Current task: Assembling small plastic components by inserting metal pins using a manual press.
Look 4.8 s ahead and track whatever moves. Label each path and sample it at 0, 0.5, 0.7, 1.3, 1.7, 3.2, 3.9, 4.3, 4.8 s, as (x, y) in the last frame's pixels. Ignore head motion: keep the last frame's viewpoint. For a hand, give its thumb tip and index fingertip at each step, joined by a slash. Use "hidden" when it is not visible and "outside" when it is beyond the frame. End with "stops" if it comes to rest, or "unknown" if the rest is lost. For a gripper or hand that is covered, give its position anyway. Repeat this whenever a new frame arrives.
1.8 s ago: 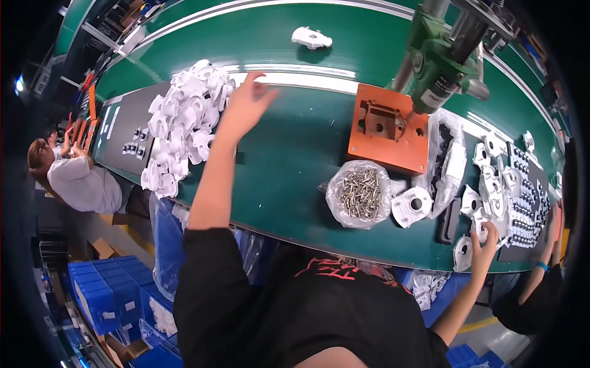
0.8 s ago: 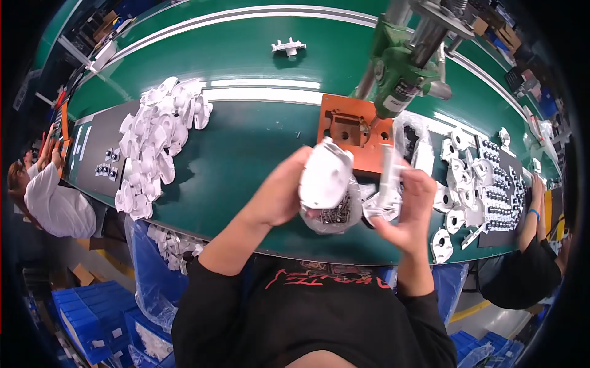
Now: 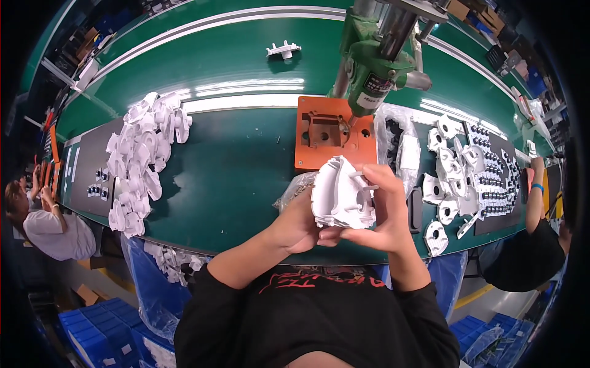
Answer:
white plastic housing with round socket: (327, 191) (318, 214) (305, 227) (330, 128) stops
white plastic cover with posts: (355, 198) (349, 218) (332, 232) (341, 132) (345, 136) (340, 141) (345, 143) stops
left hand: (328, 181)/(352, 190) (328, 197)/(342, 183) (308, 184)/(325, 199) (311, 145)/(310, 137) (317, 138)/(320, 133) (326, 147)/(323, 142) stops
right hand: (338, 238)/(361, 169) (341, 253)/(349, 189) (331, 261)/(328, 197) (390, 147)/(393, 137) (390, 149)/(389, 144) (352, 138)/(351, 129) (349, 152)/(348, 140) (304, 200)/(302, 192) (310, 193)/(309, 188)

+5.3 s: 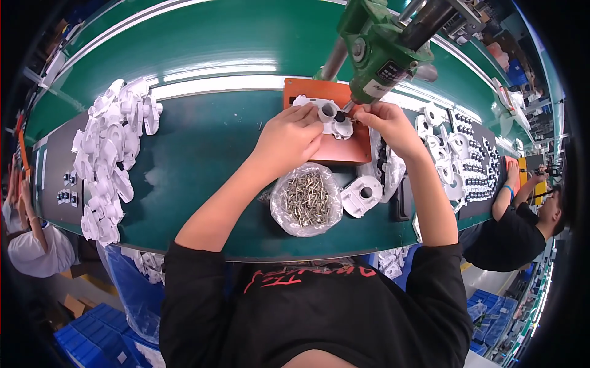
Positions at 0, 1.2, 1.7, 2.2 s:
white plastic cover with posts: (341, 129) (342, 129) (339, 129) (346, 118)
small metal pin: (351, 115) (343, 115) stops
left hand: (317, 133)/(312, 129) (317, 134)/(312, 128) (315, 135)/(309, 130) (324, 124)/(322, 119)
right hand: (358, 113)/(352, 113) (343, 113)/(340, 108) (416, 60)/(410, 55) (431, 12)/(428, 18)

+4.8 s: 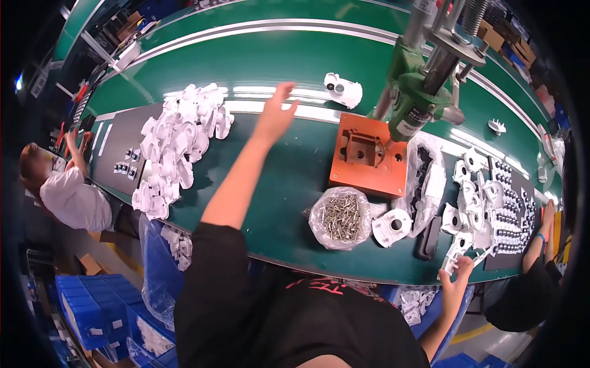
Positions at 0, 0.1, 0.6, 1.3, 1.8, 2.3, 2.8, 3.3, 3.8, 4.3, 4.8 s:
white plastic housing with round socket: hidden hidden (247, 120) (366, 187) (366, 152) stops
white plastic cover with posts: (454, 257) (455, 256) (400, 217) (379, 200) (376, 159) (378, 160) stops
small metal pin: hidden hidden hidden hidden hidden hidden hidden hidden hidden (346, 200) (384, 148)
left hand: (297, 99)/(292, 83) (259, 105)/(248, 90) (225, 121)/(227, 106) (362, 195)/(363, 163) (349, 165)/(352, 157) (355, 162)/(357, 156) (359, 165)/(359, 159) (358, 164)/(358, 158) (359, 164)/(361, 155) stops
right hand: (441, 272)/(458, 258) (441, 271)/(459, 252) (393, 244)/(412, 199) (348, 224)/(393, 166) (422, 172)/(427, 164) (427, 160)/(426, 146) (382, 157)/(384, 153) (368, 188)/(370, 181) (347, 209)/(350, 206) (351, 206)/(352, 200) (384, 148)/(385, 145)

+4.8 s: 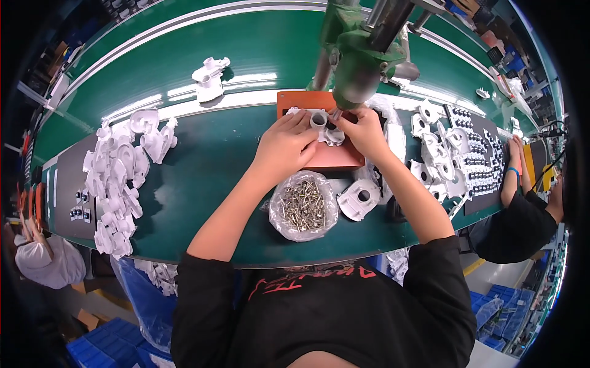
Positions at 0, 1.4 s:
metal press lever with red grip: (404, 41) (417, 3)
right hand: (333, 119)/(334, 115) outside

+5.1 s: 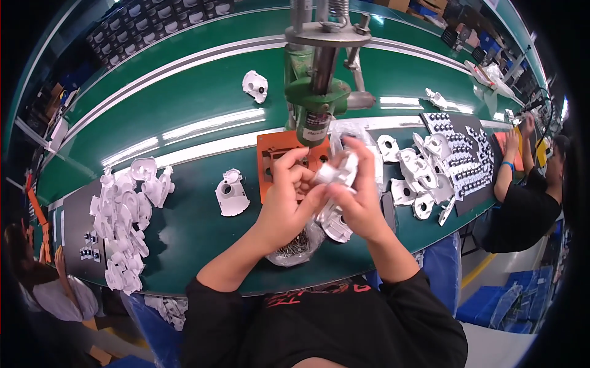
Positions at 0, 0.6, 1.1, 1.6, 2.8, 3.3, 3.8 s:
white plastic housing with round socket: (327, 177) (294, 161) (292, 155) (294, 156) (287, 161) stops
white plastic cover with posts: (344, 177) (307, 166) (308, 163) (310, 164) stops
small black plastic cap: hidden hidden hidden (348, 149) (302, 160) stops
left hand: (326, 192)/(317, 165) (286, 172)/(288, 169) (288, 177)/(293, 167) stops
right hand: (330, 185)/(344, 138) (351, 162)/(351, 156) (352, 166)/(350, 161) (350, 155)/(348, 147) (286, 228)/(281, 222) (286, 227)/(280, 218) (288, 227)/(286, 220)

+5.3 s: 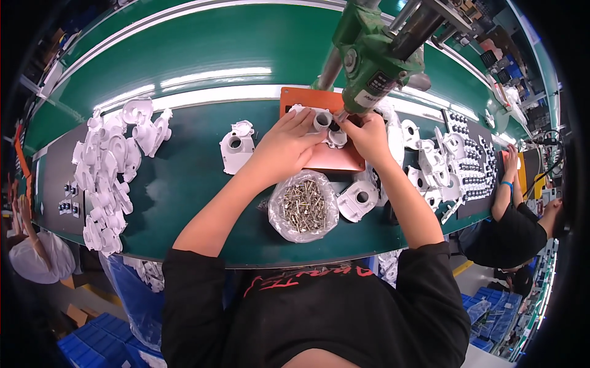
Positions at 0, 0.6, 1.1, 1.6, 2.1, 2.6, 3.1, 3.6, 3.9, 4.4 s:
white plastic housing with round socket: (321, 122) (322, 122) (316, 121) (324, 123) (332, 126) (330, 112) (234, 40) stops
white plastic cover with posts: (336, 138) (338, 137) (332, 137) (343, 138) (352, 142) (344, 114) (237, 36) stops
white plastic housing with round socket: (237, 147) (237, 147) (237, 147) (237, 147) (237, 147) (237, 147) (244, 152) (349, 174) (360, 188) (366, 172)
white plastic cover with posts: (410, 134) (410, 134) (410, 134) (410, 134) (410, 134) (410, 134) (406, 130) (367, 165) (347, 182) (358, 169)
metal press lever with red grip: hidden hidden hidden (469, 45) (483, 152) (423, 46) stops
left hand: (309, 146)/(321, 132) (310, 145)/(322, 133) (307, 144)/(320, 133) (305, 146)/(315, 135) (310, 142)/(310, 111) (303, 116)/(295, 99) (248, 133)/(228, 117) (313, 158)/(314, 137) (333, 179)/(342, 164) (342, 183)/(332, 144)
right hand: (337, 119)/(337, 115) (349, 144)/(339, 125) (414, 84)/(410, 71) unknown

